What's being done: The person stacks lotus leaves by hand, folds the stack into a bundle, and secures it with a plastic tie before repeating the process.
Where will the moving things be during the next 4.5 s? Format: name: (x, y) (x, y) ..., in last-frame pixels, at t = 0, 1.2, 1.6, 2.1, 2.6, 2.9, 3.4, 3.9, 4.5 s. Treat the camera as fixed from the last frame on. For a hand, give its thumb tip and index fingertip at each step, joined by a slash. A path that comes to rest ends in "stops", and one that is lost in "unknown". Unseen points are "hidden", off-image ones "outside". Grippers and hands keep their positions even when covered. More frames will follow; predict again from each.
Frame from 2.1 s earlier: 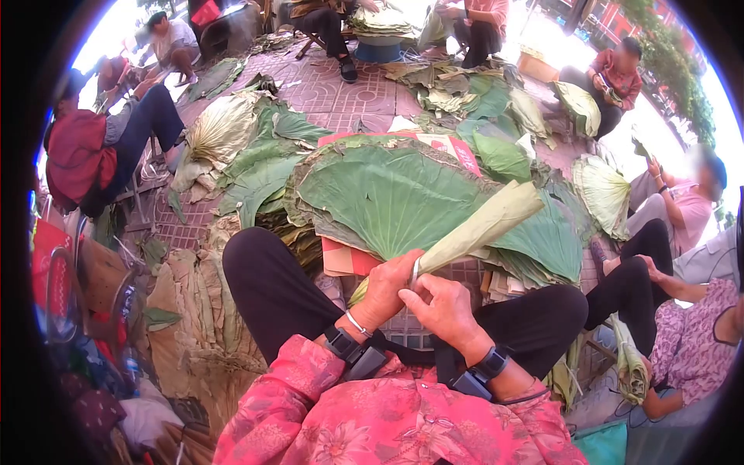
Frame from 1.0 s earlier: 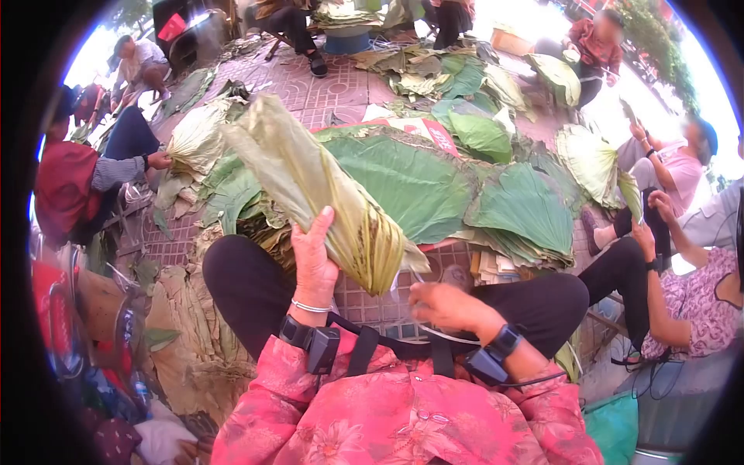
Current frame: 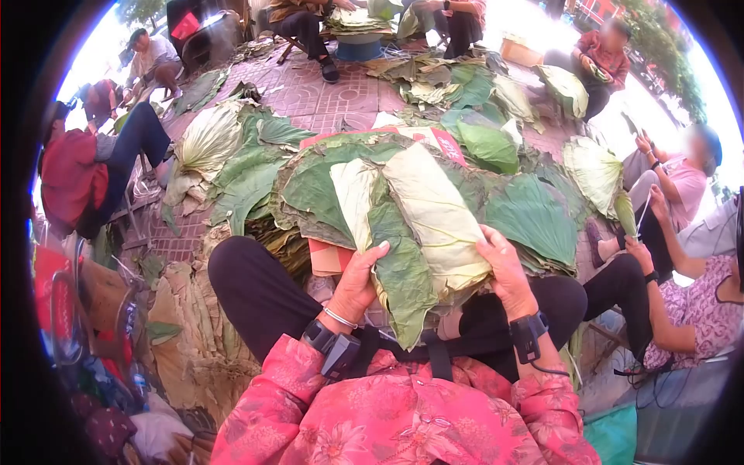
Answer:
small bundle of lotus leaves: (413, 232) (385, 196) (389, 196) (526, 122) (538, 217) stops
left hand: (386, 245)/(396, 237) (329, 232)/(355, 233) (366, 239)/(351, 231) (491, 151)/(493, 150) (517, 236)/(519, 249) (519, 255)/(519, 261) (441, 277)/(443, 278) (432, 277)/(434, 278) (456, 277)/(460, 275)
right hand: (480, 239)/(473, 226) (462, 212)/(455, 214) (427, 227)/(443, 219) (602, 137)/(600, 133) (572, 239)/(575, 249) (574, 243)/(587, 248) (571, 337)/(575, 332) (527, 307)/(558, 304) (601, 352)/(610, 336)

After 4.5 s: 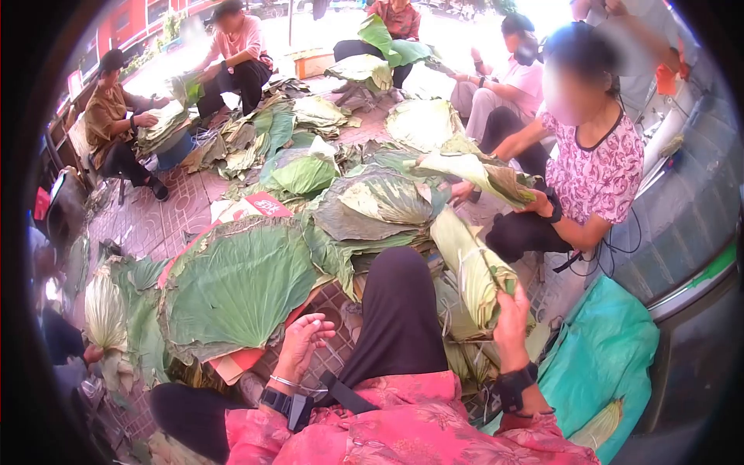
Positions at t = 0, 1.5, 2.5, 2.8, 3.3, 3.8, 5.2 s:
small bundle of lotus leaves: (471, 265) (239, 315) (246, 305) (174, 317) (226, 307) (257, 303) (291, 285)
white plastic tie: (471, 262) (231, 341) (272, 284) (315, 275) hidden hidden hidden
left hand: (317, 321)/(322, 316) (217, 328)/(223, 318) (212, 342)/(224, 318) (164, 357)/(162, 332) (180, 340)/(188, 321) (205, 345)/(219, 318) (248, 340)/(241, 332)
right hand: (500, 291)/(500, 270) (274, 374)/(280, 372) (280, 265)/(277, 265) (308, 284)/(306, 283) (265, 326)/(265, 314) (261, 309)/(256, 292) (317, 279)/(314, 278)

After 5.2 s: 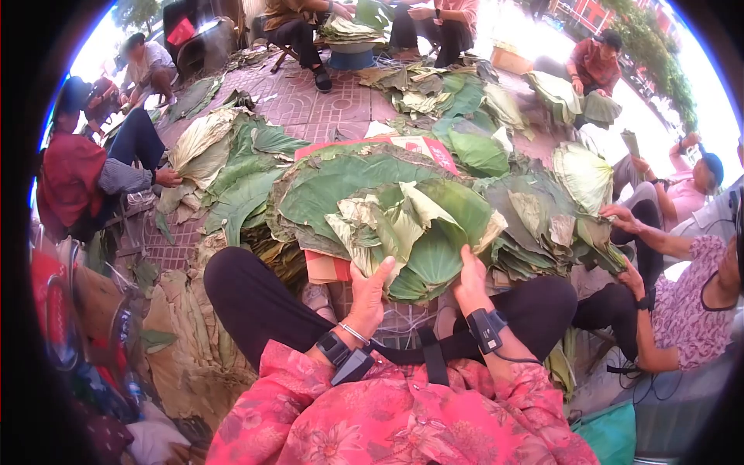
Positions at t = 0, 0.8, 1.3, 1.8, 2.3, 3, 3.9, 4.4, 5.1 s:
small bundle of lotus leaves: (416, 235) (545, 126) (529, 224) (524, 219) (518, 214) (524, 217) stops
stack of large lotus leaves: (355, 186) (355, 186) (355, 186) (355, 186) (355, 186) (355, 186) (373, 204) (379, 205) (365, 197)
left hand: (386, 260)/(369, 247) (509, 145)/(522, 144) (509, 218)/(512, 224) (506, 220)/(508, 225) (481, 245)/(484, 249) (351, 211)/(351, 204) (375, 278)/(392, 248) (383, 275)/(397, 246) (386, 240)/(387, 226)
right hand: (463, 247)/(457, 244) (634, 160)/(622, 146) (566, 244)/(565, 248) (567, 229)/(578, 218) (543, 251)/(546, 241) (431, 266)/(432, 268) (437, 261)/(439, 266) (457, 255)/(454, 258) (468, 210)/(437, 215)

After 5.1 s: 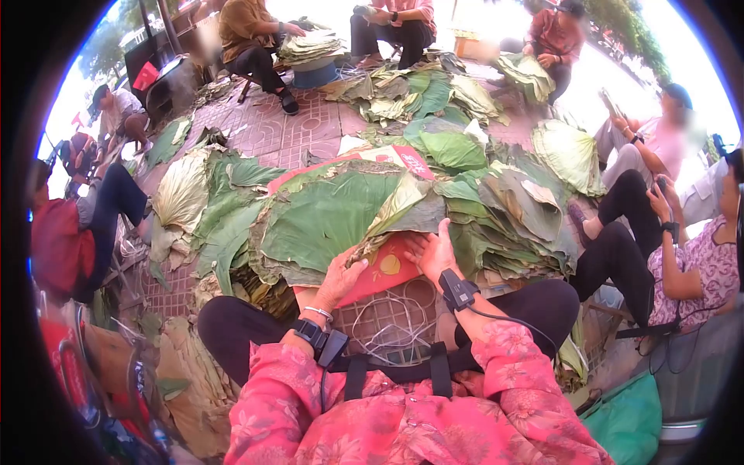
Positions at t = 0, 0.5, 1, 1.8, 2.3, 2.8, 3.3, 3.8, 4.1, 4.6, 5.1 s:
stack of large lotus leaves: (343, 219) (332, 220) (343, 224) (354, 222) (356, 224) (325, 233) (322, 232) stops
left hand: (365, 262)/(365, 248) (347, 254)/(351, 241) (386, 298)/(390, 274) (413, 257)/(421, 233) (417, 263)/(413, 234) (335, 205)/(348, 210) (341, 226)/(336, 226) (321, 235)/(322, 228) (281, 267)/(275, 258) (333, 250)/(319, 241) (321, 261)/(314, 248)
right hand: (446, 216)/(416, 226) (430, 190)/(412, 189) (450, 209)/(420, 211) (443, 224)/(421, 220) (442, 222)/(421, 217) (370, 252)/(371, 224) (363, 242)/(364, 219) (344, 237)/(342, 215) (338, 250)/(340, 214) (340, 241)/(344, 210) (335, 246)/(337, 215)

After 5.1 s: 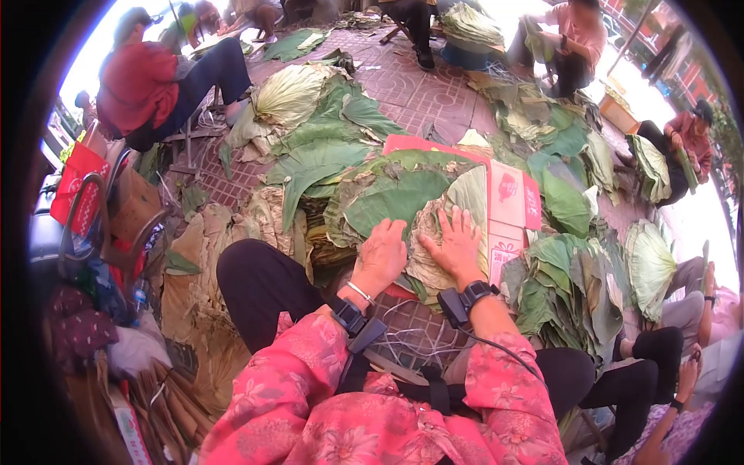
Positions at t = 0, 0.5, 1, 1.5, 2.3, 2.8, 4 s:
stack of large lotus leaves: (409, 215) (408, 212) (403, 215) (406, 213) (443, 212) stops
left hand: (406, 245)/(406, 229) (427, 265)/(415, 229) (398, 267)/(395, 240) (367, 232)/(368, 237) (434, 247)/(437, 221) (445, 243)/(434, 216) (419, 249)/(412, 241)
right hand: (425, 237)/(443, 208) (427, 236)/(442, 210) (405, 237)/(422, 210) (401, 241)/(424, 210) (419, 245)/(425, 221) (445, 234)/(447, 215) (425, 228)/(441, 204)

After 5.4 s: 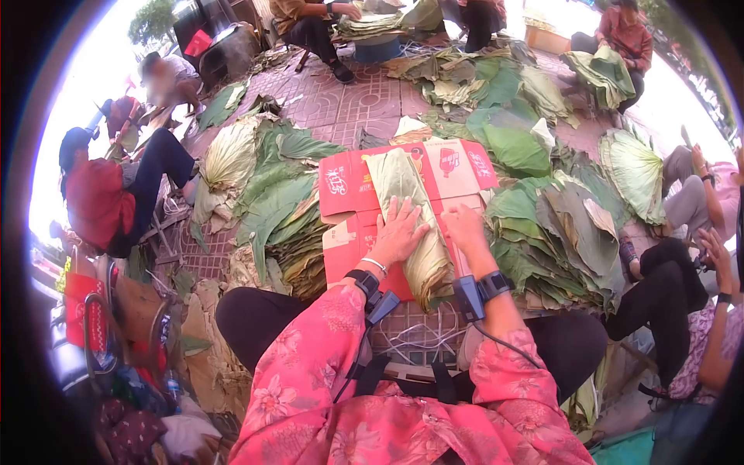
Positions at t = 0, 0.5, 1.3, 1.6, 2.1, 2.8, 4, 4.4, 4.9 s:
stack of large lotus leaves: (409, 223) (405, 209) (404, 217) (401, 203) (398, 208) (363, 212) (333, 229) (393, 249) (385, 239)
left hand: (428, 229)/(417, 209) (426, 218)/(430, 195) (407, 209)/(392, 186) (413, 201)/(407, 180) (390, 205)/(376, 186) (369, 218)/(364, 204) (302, 228)/(324, 209) (363, 279)/(398, 252) (370, 274)/(389, 253)
right hand: (440, 214)/(442, 214) (401, 268)/(419, 231) (400, 259)/(413, 224) (393, 239)/(407, 207) (393, 238)/(409, 209) (426, 257)/(426, 248) (461, 233)/(457, 229) (449, 242)/(444, 235) (466, 248)/(462, 236)

